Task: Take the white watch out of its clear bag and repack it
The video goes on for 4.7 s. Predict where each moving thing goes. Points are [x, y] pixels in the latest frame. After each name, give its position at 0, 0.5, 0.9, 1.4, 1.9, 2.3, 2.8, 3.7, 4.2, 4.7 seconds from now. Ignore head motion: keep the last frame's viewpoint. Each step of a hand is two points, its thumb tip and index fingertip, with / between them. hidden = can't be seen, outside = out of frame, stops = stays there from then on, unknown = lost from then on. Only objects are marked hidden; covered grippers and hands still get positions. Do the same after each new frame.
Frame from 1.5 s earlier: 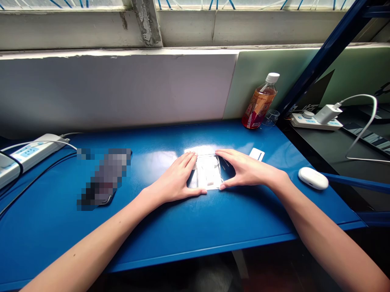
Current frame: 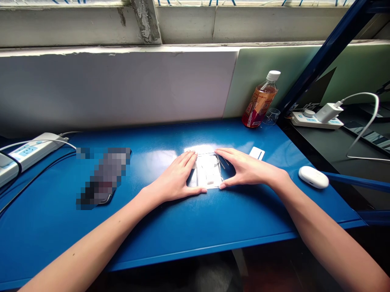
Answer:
white wristwatch: [210, 169] [209, 168] [209, 167] [207, 159] [209, 159] [209, 159] [209, 159] [209, 159] [210, 157] hidden
left hand: [207, 193]/[199, 155] [207, 193]/[199, 155] [205, 189]/[198, 154] [199, 170]/[198, 158] [202, 182]/[197, 157] [202, 183]/[196, 157] [201, 185]/[197, 157] [201, 183]/[198, 152] [199, 172]/[202, 161] [196, 167]/[203, 161]
right hand: [221, 189]/[213, 152] [221, 188]/[212, 151] [219, 176]/[213, 153] [218, 172]/[214, 155] [222, 183]/[215, 158] [221, 182]/[215, 157] [222, 181]/[213, 156] [222, 183]/[214, 156] [220, 175]/[214, 163] [217, 165]/[210, 160]

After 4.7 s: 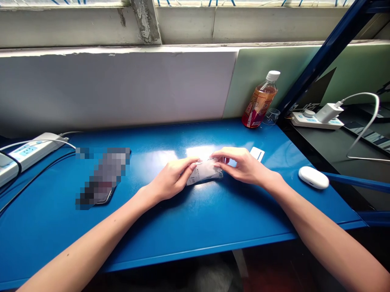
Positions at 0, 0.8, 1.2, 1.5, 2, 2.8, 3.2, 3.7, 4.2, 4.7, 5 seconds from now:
left hand: [196, 167]/[203, 161] [201, 184]/[200, 159] [198, 189]/[199, 160] [199, 188]/[200, 162] [194, 190]/[193, 158] [195, 187]/[195, 157] [196, 186]/[196, 156] [199, 182]/[200, 159] [199, 183]/[199, 159] [200, 183]/[200, 162] [199, 183]/[199, 163]
right hand: [216, 166]/[210, 161] [212, 182]/[205, 159] [212, 182]/[205, 160] [212, 181]/[204, 161] [214, 184]/[208, 154] [216, 181]/[211, 155] [215, 180]/[210, 156] [214, 177]/[209, 157] [221, 167]/[211, 163] [221, 165]/[212, 160] [225, 159]/[217, 155]

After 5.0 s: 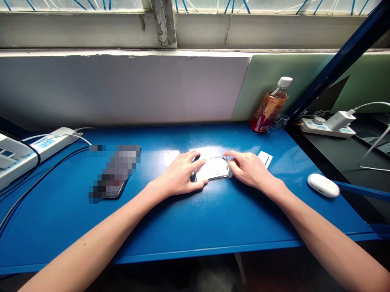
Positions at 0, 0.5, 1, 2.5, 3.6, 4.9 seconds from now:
clear plastic bag with white label: [213, 168] [210, 166] [211, 167] [209, 167] [212, 169] [197, 165]
white wristwatch: hidden hidden hidden [223, 166] [213, 152] [217, 152]
left hand: [206, 183]/[206, 163] [204, 178]/[205, 158] [208, 182]/[207, 159] [207, 179]/[207, 159] [206, 174]/[209, 170] [228, 163]/[236, 172]
right hand: [232, 161]/[224, 156] [229, 165]/[222, 164] [223, 166]/[217, 164] [222, 174]/[217, 162] [226, 156]/[222, 151] [219, 135]/[202, 136]

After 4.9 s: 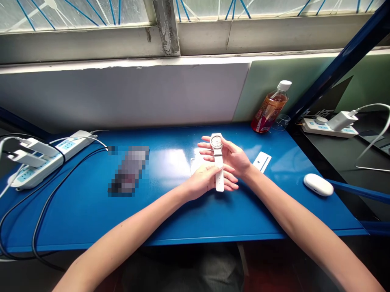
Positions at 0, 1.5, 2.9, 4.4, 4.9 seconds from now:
left hand: [227, 165]/[235, 172] [224, 171]/[234, 182] [222, 166]/[229, 174] [225, 165]/[227, 171] [226, 169]/[232, 178]
right hand: [219, 138]/[204, 139] [220, 139]/[200, 149] [226, 133]/[205, 144] [227, 139]/[218, 140] [221, 140]/[208, 144]

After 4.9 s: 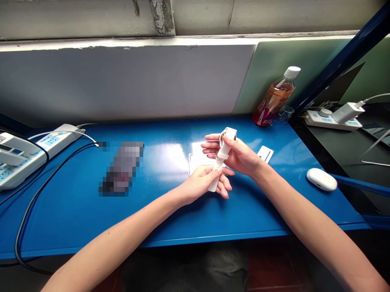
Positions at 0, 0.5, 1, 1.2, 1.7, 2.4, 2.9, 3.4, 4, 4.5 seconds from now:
white wristwatch: [224, 151] [223, 150] [223, 149] [223, 151] [223, 151] [225, 144] [228, 144] [219, 156] [226, 158] [223, 154]
left hand: [228, 166]/[234, 175] [229, 167]/[233, 172] [229, 167]/[234, 173] [231, 170]/[235, 173] [231, 171]/[236, 174] [222, 160]/[225, 167] [219, 158]/[221, 155] [231, 170]/[230, 169] [233, 171]/[230, 175] [227, 164]/[224, 168]
right hand: [222, 134]/[208, 139] [226, 130]/[206, 132] [230, 124]/[206, 137] [231, 125]/[205, 139] [231, 124]/[205, 139] [234, 126]/[218, 127] [233, 130]/[222, 130] [217, 147]/[207, 143] [235, 132]/[210, 137] [233, 132]/[211, 135]

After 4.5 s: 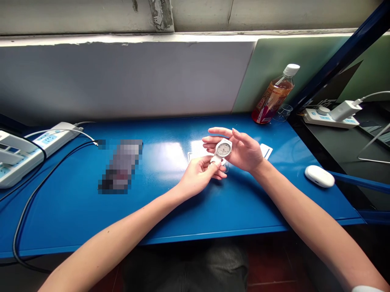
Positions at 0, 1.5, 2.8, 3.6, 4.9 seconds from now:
clear plastic bag with white label: [199, 157] [214, 163] stops
white wristwatch: [222, 151] [228, 149] [223, 157] [216, 159] [217, 160]
left hand: [227, 162]/[224, 166] [219, 176]/[214, 152] [215, 168]/[213, 152] [216, 170]/[214, 153] [215, 168]/[212, 151]
right hand: [233, 129]/[210, 132] [228, 146]/[225, 147] [224, 154]/[225, 151] [222, 163]/[219, 157] [227, 148]/[223, 144]

